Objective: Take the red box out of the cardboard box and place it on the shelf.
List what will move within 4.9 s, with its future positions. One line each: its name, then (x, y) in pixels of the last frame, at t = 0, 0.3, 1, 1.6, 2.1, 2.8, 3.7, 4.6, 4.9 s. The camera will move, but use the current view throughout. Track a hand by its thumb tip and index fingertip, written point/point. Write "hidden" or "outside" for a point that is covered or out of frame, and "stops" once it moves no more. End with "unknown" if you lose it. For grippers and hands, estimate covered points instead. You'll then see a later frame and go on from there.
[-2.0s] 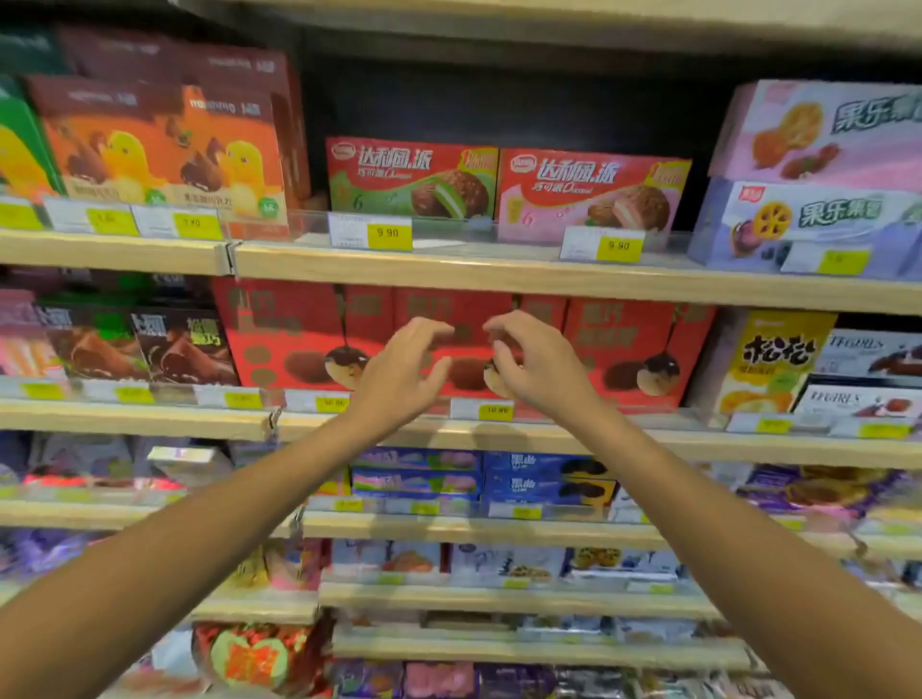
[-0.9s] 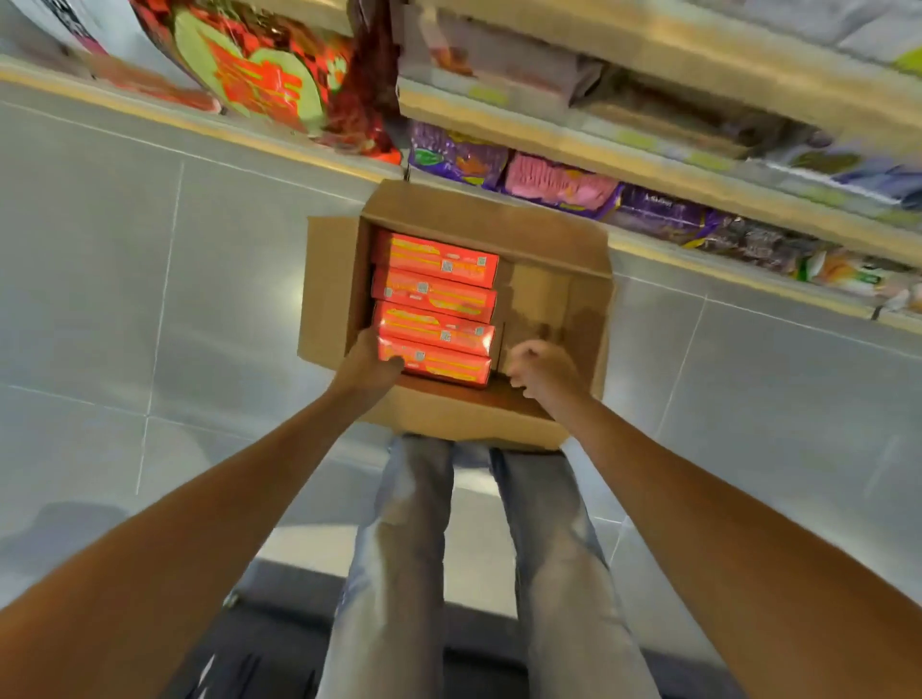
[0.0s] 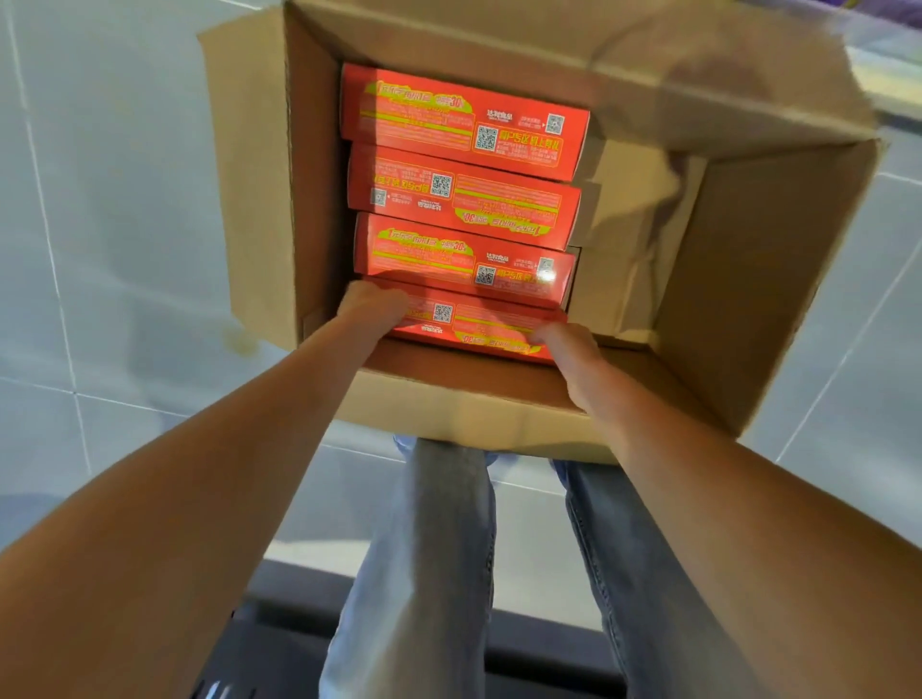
red and pink Chocopai box: (468, 323) (484, 348) hidden hidden hidden hidden hidden hidden hidden
left hand: (393, 303)/(379, 296) (394, 327)/(399, 327) unknown
right hand: (528, 336)/(533, 332) (570, 369)/(570, 365) unknown

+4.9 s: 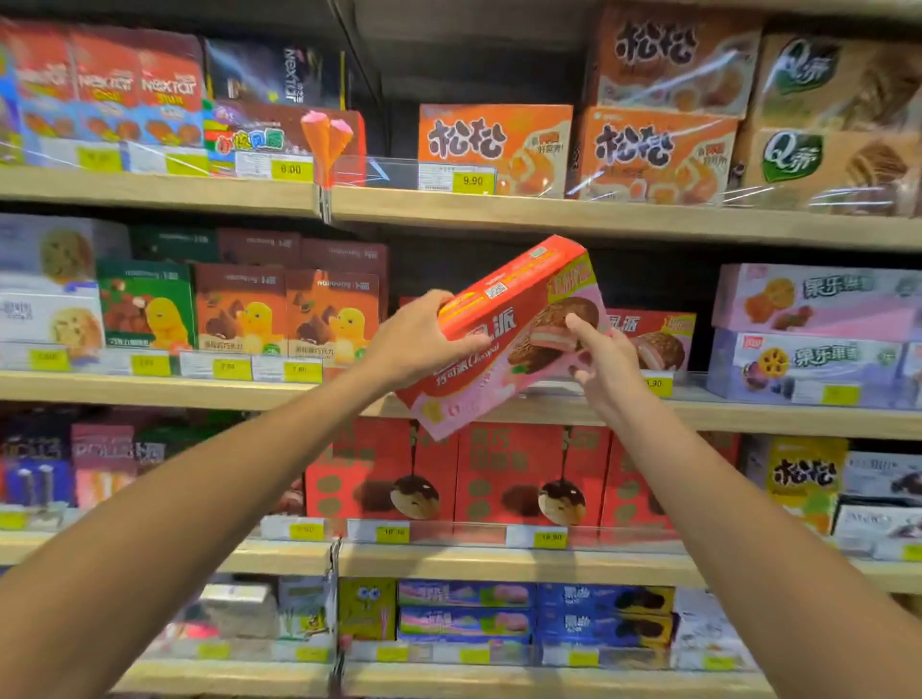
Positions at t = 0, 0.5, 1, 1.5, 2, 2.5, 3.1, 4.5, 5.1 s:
red and pink Chocopai box: (501, 339) (475, 298) (475, 318) (473, 319) (483, 320) (487, 322) (482, 318) (470, 335) (469, 331)
orange-brown chocolate box with yellow duck: (333, 317) (333, 317) (333, 317) (333, 317) (333, 317) (333, 317) (359, 339) (355, 324) (334, 321)
left hand: (491, 335)/(459, 305) (478, 294)/(460, 245) (486, 319)/(483, 261) (490, 309)/(473, 269) (496, 309)/(478, 272) (503, 266)/(483, 265) (398, 291)/(396, 292) (395, 303)/(346, 277) (376, 313)/(351, 269)
right hand: (559, 316)/(572, 322) (546, 299)/(561, 237) (514, 332)/(521, 283) (512, 328)/(517, 278) (521, 322)/(524, 272) (526, 329)/(529, 281) (520, 332)/(520, 284) (477, 332)/(476, 292) (477, 339)/(480, 292)

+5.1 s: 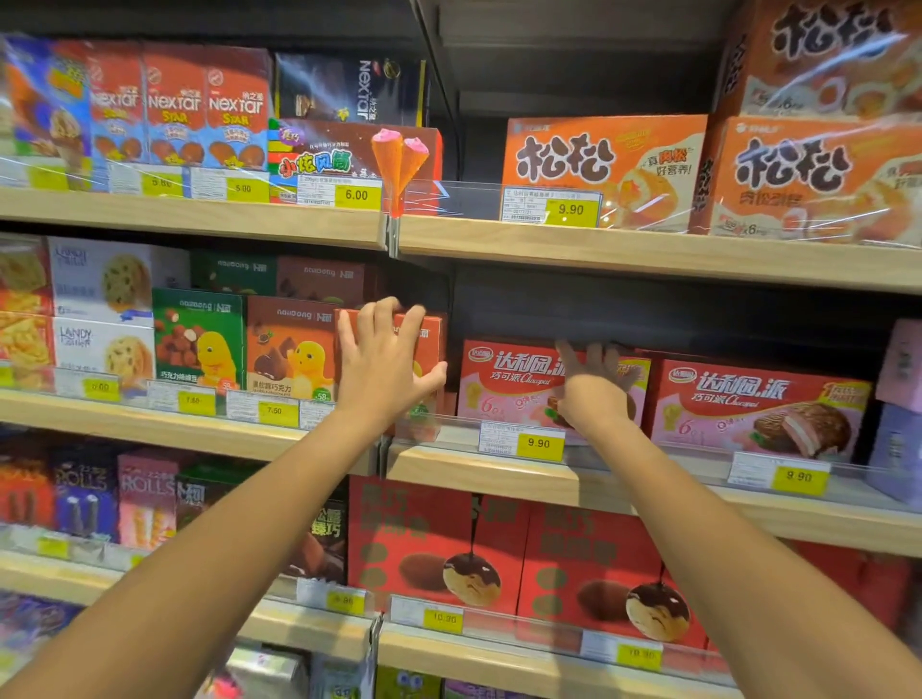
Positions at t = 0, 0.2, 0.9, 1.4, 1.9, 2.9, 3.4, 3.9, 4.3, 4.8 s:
red and pink Chocopai box: (547, 386) (547, 386) (548, 388) (551, 391) (565, 403) stops
left hand: (440, 362)/(415, 309) (439, 361)/(417, 308) (441, 356)/(416, 302) (469, 369)/(436, 317) (519, 615)/(519, 602) outside outside outside outside outside
right hand: (556, 393)/(561, 337) (558, 395)/(567, 355) (561, 398)/(569, 338) (581, 395)/(583, 372) (576, 621)/(567, 611) outside outside outside outside outside

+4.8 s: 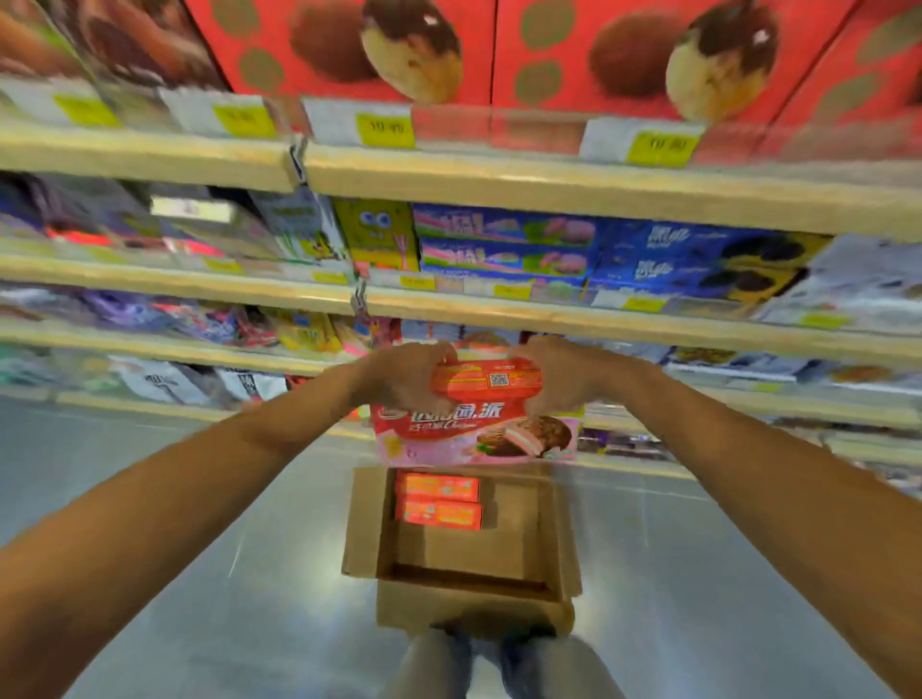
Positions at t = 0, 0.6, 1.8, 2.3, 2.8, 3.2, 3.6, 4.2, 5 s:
red and pink Chocopai box: (475, 411) outside hidden hidden hidden hidden hidden hidden hidden
left hand: (455, 412)/(455, 371) outside unknown
right hand: (518, 414)/(503, 375) outside unknown

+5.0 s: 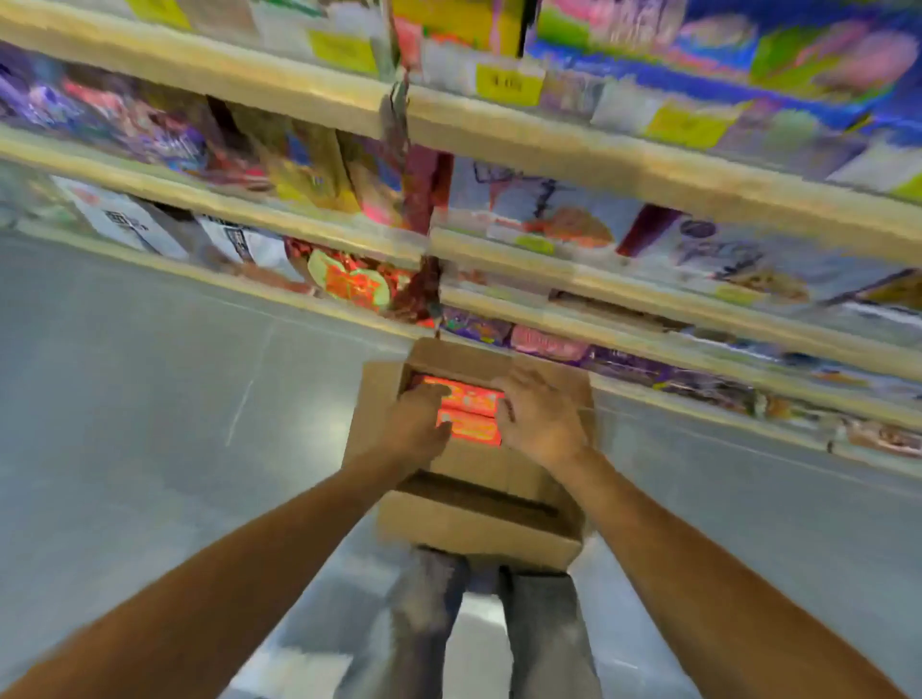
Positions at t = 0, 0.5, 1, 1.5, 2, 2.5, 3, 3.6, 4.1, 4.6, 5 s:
red and green Chocopai box: (470, 427) (470, 427) (453, 423) (470, 433) (533, 427) outside hidden hidden hidden hidden hidden
left hand: (452, 420)/(453, 392) (446, 446)/(446, 412) (442, 440)/(449, 416) (460, 456)/(466, 423) (506, 418)/(507, 370) (762, 192)/(738, 106) unknown
right hand: (498, 396)/(491, 381) (481, 448)/(481, 426) (467, 441)/(475, 422) (490, 460)/(491, 425) (538, 426)/(538, 371) (806, 274)/(780, 174) unknown

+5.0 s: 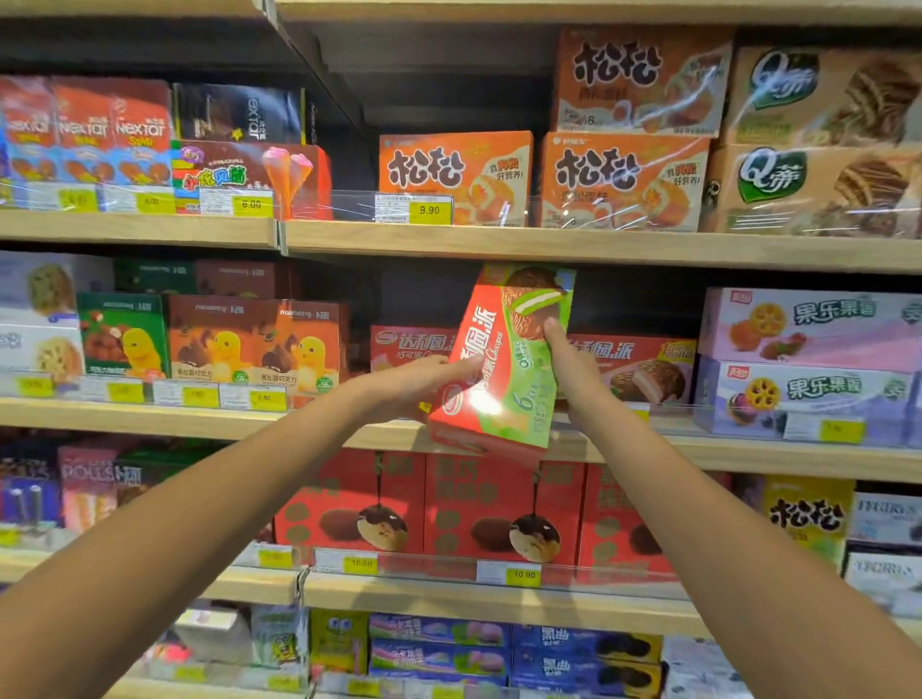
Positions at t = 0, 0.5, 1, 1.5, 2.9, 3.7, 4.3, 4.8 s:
red and green Chocopai box: (507, 360) (507, 357) (469, 355) (443, 366) (450, 360) (444, 376) hidden hidden
left hand: (488, 360)/(485, 385) (490, 351)/(479, 326) (444, 351)/(468, 289) (425, 358)/(427, 321) (426, 356)/(421, 317) (396, 515)/(406, 496) outside outside
right hand: (545, 312)/(539, 353) (590, 329)/(615, 312) (515, 351)/(526, 312) (485, 360)/(492, 326) (492, 361)/(494, 321) (455, 532)/(446, 493) outside outside

